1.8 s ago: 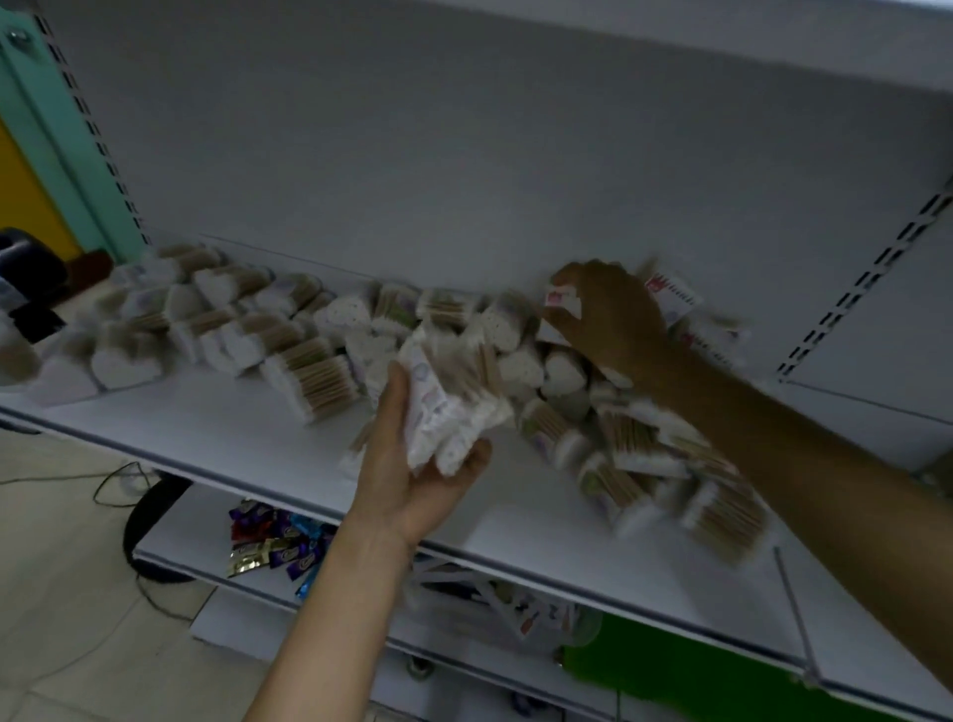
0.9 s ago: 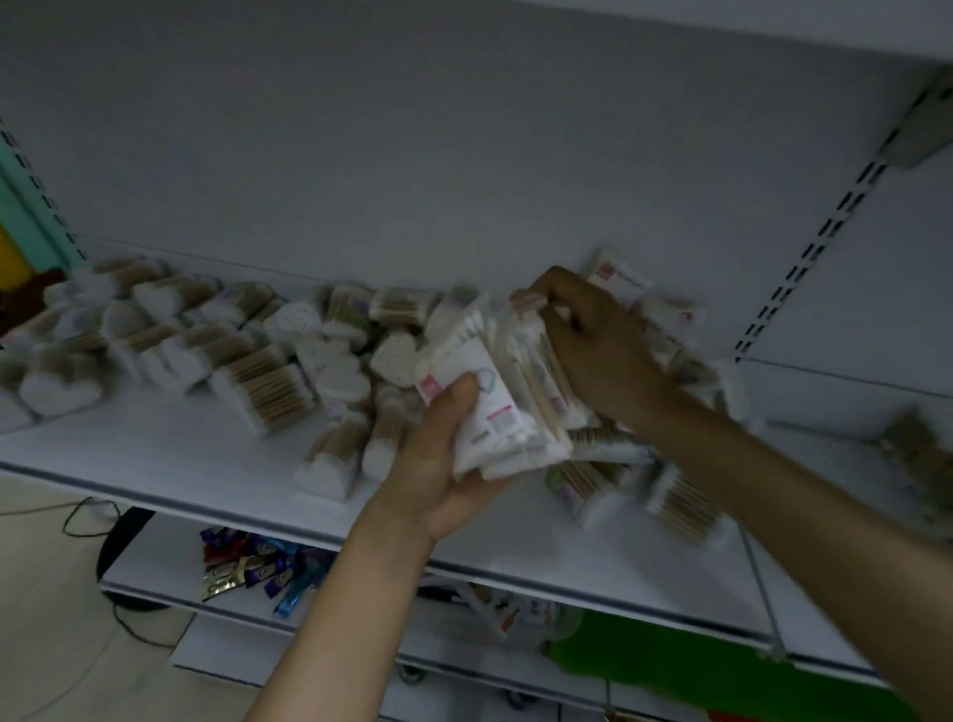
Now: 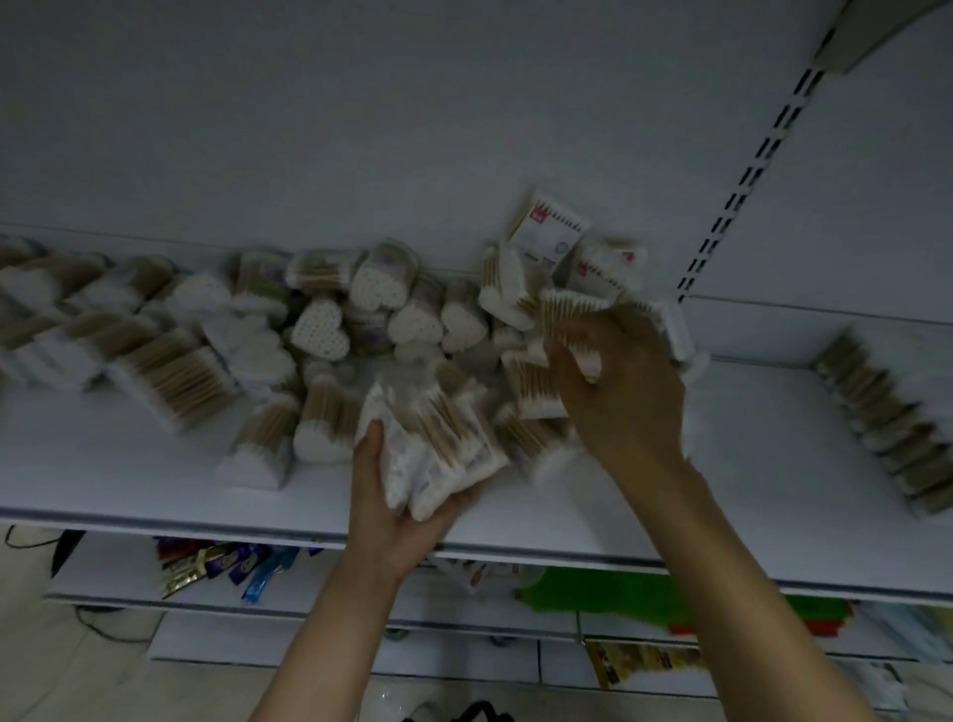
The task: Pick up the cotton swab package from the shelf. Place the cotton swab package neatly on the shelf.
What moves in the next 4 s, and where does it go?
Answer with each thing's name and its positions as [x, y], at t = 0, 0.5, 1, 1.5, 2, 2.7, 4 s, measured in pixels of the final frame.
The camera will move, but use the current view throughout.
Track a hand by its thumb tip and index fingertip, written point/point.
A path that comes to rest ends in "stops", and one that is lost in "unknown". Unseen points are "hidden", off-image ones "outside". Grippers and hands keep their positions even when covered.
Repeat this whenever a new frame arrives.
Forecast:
bunch of cotton swab packs: [421, 444] [401, 451] [839, 548] [893, 516] [877, 506] [860, 460] [857, 458]
flat cotton swab pack: [474, 417] [468, 429] [907, 551] [925, 512] [921, 506] [875, 459] [829, 367]
flat cotton swab pack: [573, 325] [608, 346] [893, 510] outside [808, 347] hidden hidden
left hand: [399, 406]/[449, 390] [371, 424]/[423, 400] [770, 507]/[851, 513] [897, 476]/[876, 449] [879, 474]/[861, 449] [896, 436]/[811, 406] [850, 443]/[817, 413]
right hand: [551, 343]/[556, 329] [635, 352]/[636, 323] [943, 533]/outside outside [851, 332]/[836, 332] [869, 434]/[834, 412] [858, 351]/[847, 339]

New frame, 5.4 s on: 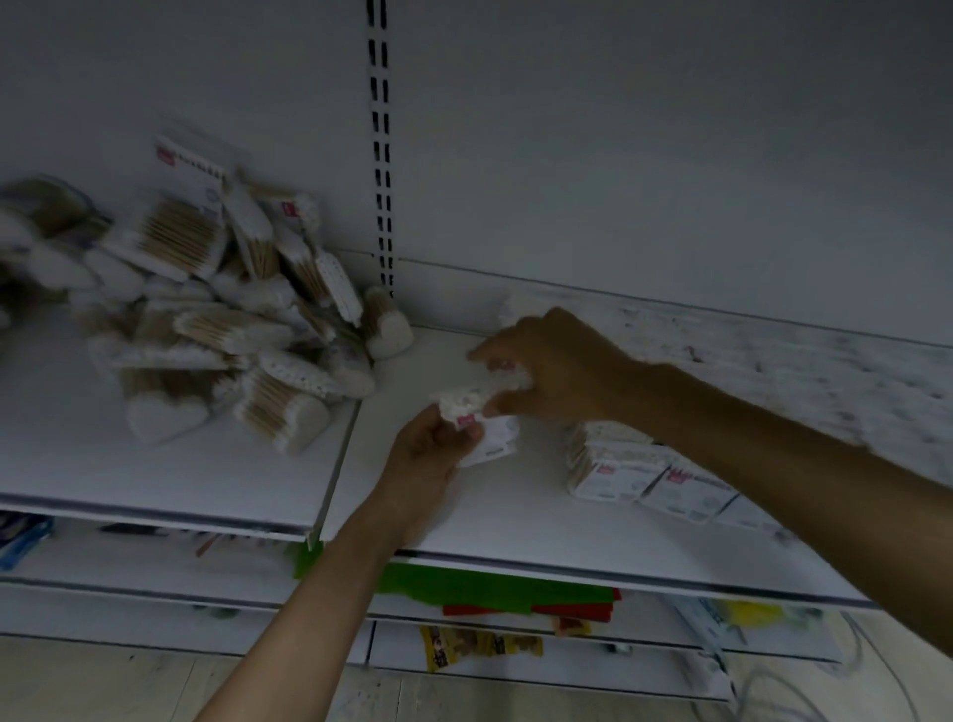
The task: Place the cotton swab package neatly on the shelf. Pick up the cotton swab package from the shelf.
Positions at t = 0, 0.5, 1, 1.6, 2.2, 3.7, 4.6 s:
bunch of cotton swab packs: [481, 421] [523, 378] [535, 380] [532, 385] [532, 385] hidden hidden
flat cotton swab pack: [231, 329] [231, 329] [231, 329] [231, 329] [231, 329] [93, 371] [52, 359]
flat cotton swab pack: [194, 173] [194, 173] [194, 173] [194, 173] [194, 173] [166, 162] [78, 257]
left hand: [488, 430]/[485, 398] [516, 415]/[466, 353] [550, 390]/[526, 364] [551, 402]/[480, 294] [228, 507]/[103, 418] [23, 374]/[0, 351] outside
right hand: [475, 399]/[462, 353] [526, 362]/[531, 334] [571, 379]/[597, 332] [572, 336]/[602, 289] [230, 472]/[271, 374] [123, 164]/[148, 115] [79, 313]/[74, 268]

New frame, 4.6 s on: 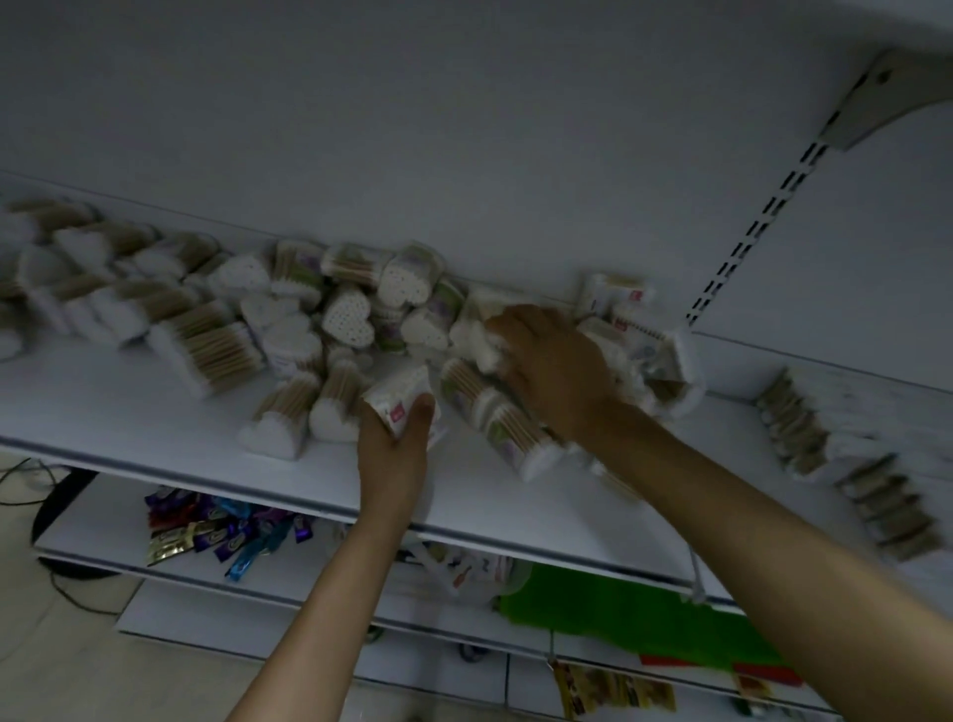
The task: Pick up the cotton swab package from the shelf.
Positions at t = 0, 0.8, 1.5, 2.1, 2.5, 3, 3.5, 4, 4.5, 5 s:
flat cotton swab pack: [402, 402] [381, 393] [434, 440] [349, 445] [334, 421] [405, 451] [321, 440] [378, 452] [422, 478] [444, 461]
flat cotton swab pack: [488, 325] [472, 372] [478, 417] [391, 417] [365, 393] [440, 428] [347, 423] [408, 420] [442, 441] [488, 448]
flat cotton swab pack: hidden [464, 437] [464, 437] [464, 437] [422, 455] [474, 431] [385, 404] [436, 409] [506, 449] [572, 446]
flat cotton swab pack: hidden [492, 338] [492, 338] [492, 338] [492, 338] [492, 338] [486, 336] [443, 372] [472, 412] [541, 439]
left hand: [425, 397]/[400, 375] [393, 390]/[359, 370] [444, 424]/[452, 400] [345, 430]/[373, 396] [322, 390]/[353, 372] [403, 427]/[438, 393] [299, 414]/[359, 378] [367, 431]/[401, 386] [431, 481]/[457, 421] [475, 438]/[496, 409]
right hand: [505, 375]/[496, 335] [488, 386]/[487, 363] [544, 374]/[518, 398] [486, 420]/[491, 431] [416, 462]/[431, 444] [489, 385]/[464, 399] [481, 333]/[520, 278] [457, 374]/[463, 330] [485, 399]/[463, 389] [689, 441]/[733, 437]

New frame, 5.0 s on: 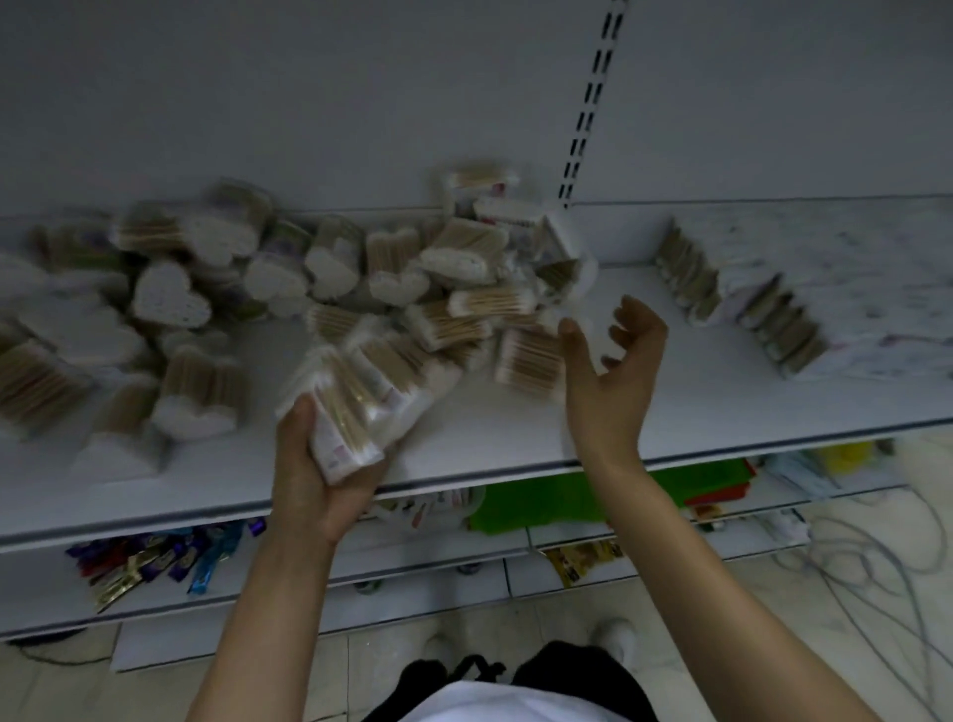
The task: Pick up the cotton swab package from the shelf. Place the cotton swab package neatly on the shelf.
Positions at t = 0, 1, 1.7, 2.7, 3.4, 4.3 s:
flat cotton swab pack: [331, 421] [266, 407] [585, 365] [721, 393] [679, 383] [796, 365]
flat cotton swab pack: [354, 396] [294, 374] [599, 332] [720, 371] [686, 367] [819, 343]
flat cotton swab pack: [386, 375] [329, 350] [655, 337] [777, 374] [742, 373] [826, 369]
flat cotton swab pack: [417, 368] [370, 342] [662, 329] [764, 360] [767, 316] hidden
flat cotton swab pack: [465, 250] [440, 257] [683, 234] [762, 319] hidden hidden
left hand: [316, 394]/[359, 350] [269, 352]/[346, 311] [583, 337]/[616, 310] [741, 368]/[726, 344] [704, 352]/[689, 325] [841, 336]/[793, 320]
right hand: [572, 322]/[618, 303] [473, 257]/[461, 264] [709, 244]/[742, 220] [781, 293]/[757, 279] [804, 323]/[774, 296] [815, 343]/[820, 331]

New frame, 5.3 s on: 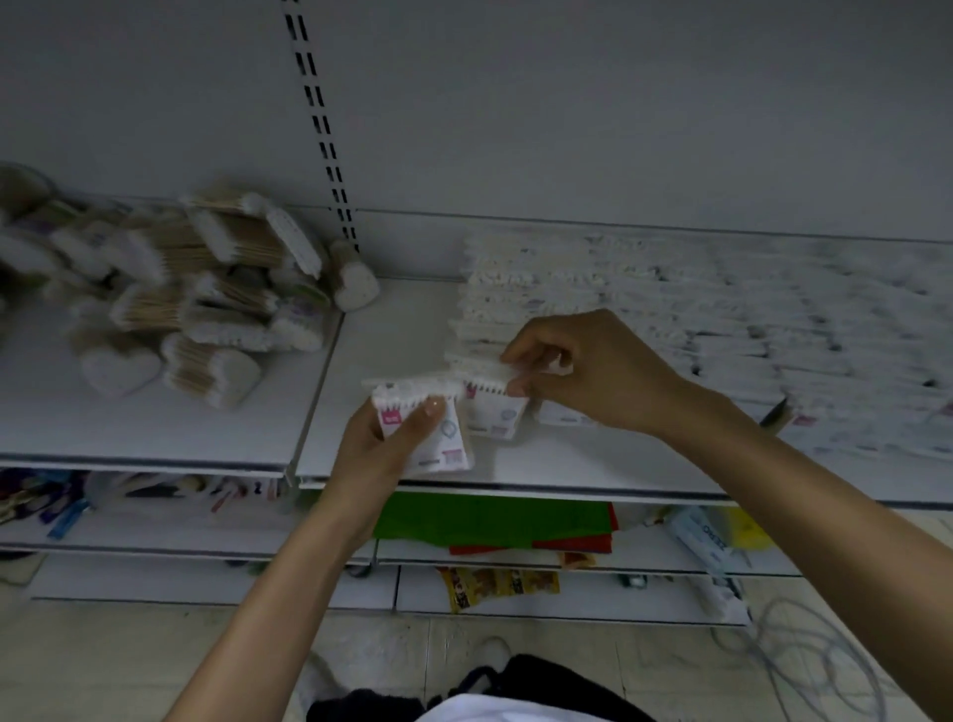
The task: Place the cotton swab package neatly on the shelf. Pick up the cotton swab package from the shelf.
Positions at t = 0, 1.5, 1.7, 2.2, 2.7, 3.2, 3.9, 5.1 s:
flat cotton swab pack: [424, 427] [485, 281] [500, 305] [441, 241] [436, 249] [433, 248] hidden [175, 228]
flat cotton swab pack: [293, 240] [293, 240] [293, 240] [293, 240] [293, 240] [293, 240] [287, 237] [99, 220]
flat cotton swab pack: [235, 238] [235, 238] [235, 238] [235, 238] [235, 238] [235, 238] [235, 238] [123, 227]
left hand: [435, 404]/[440, 391] [512, 391]/[488, 338] [510, 390]/[487, 341] [508, 389]/[459, 325] [504, 389]/[445, 324] [513, 384]/[445, 312] [273, 362]/[214, 299] [58, 214]/[121, 221]
right hand: [508, 387]/[504, 365] [512, 243]/[512, 242] [528, 263]/[524, 255] [466, 219]/[473, 221] [458, 222]/[452, 220] [437, 214]/[447, 205] [295, 240]/[315, 221] [105, 241]/[89, 194]

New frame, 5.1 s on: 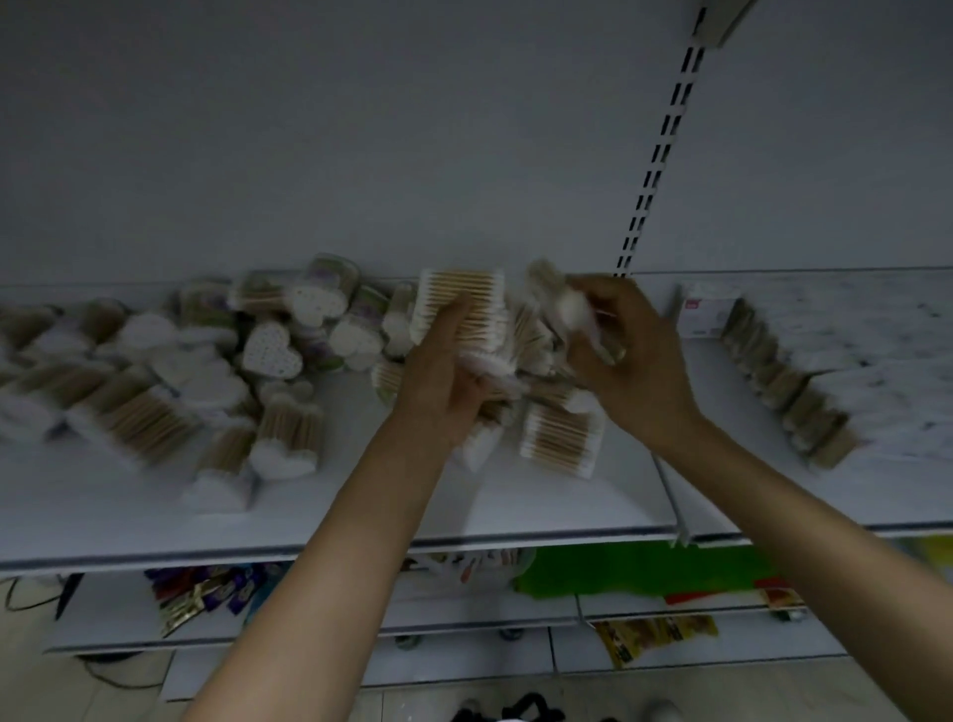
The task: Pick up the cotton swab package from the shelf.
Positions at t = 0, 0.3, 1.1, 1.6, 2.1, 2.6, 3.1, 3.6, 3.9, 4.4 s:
flat cotton swab pack: [566, 308] [592, 290] [720, 318] [819, 317] hidden hidden hidden hidden hidden hidden
flat cotton swab pack: [459, 308] [456, 310] [689, 401] [742, 392] [699, 362] [758, 338] [873, 349] [761, 338] [771, 341] [787, 335]
flat cotton swab pack: [488, 345] [505, 323] [719, 359] [727, 352] [751, 316] [727, 331] hidden hidden hidden hidden
left hand: [477, 304]/[491, 304] [476, 301]/[501, 303] [682, 380]/[689, 363] [703, 355]/[710, 344] [669, 352]/[677, 335] [705, 363]/[710, 347] [795, 365]/[803, 370] [749, 440]/[712, 387] [722, 424]/[687, 369] [567, 414]/[508, 359]
right hand: [572, 327]/[570, 286] [628, 276]/[612, 253] [730, 297]/[719, 287] [741, 347]/[694, 354] [748, 287]/[736, 269] [727, 320]/[721, 287] [808, 324]/[777, 337] [732, 339]/[727, 292] [733, 351]/[725, 290] [513, 357]/[515, 302]

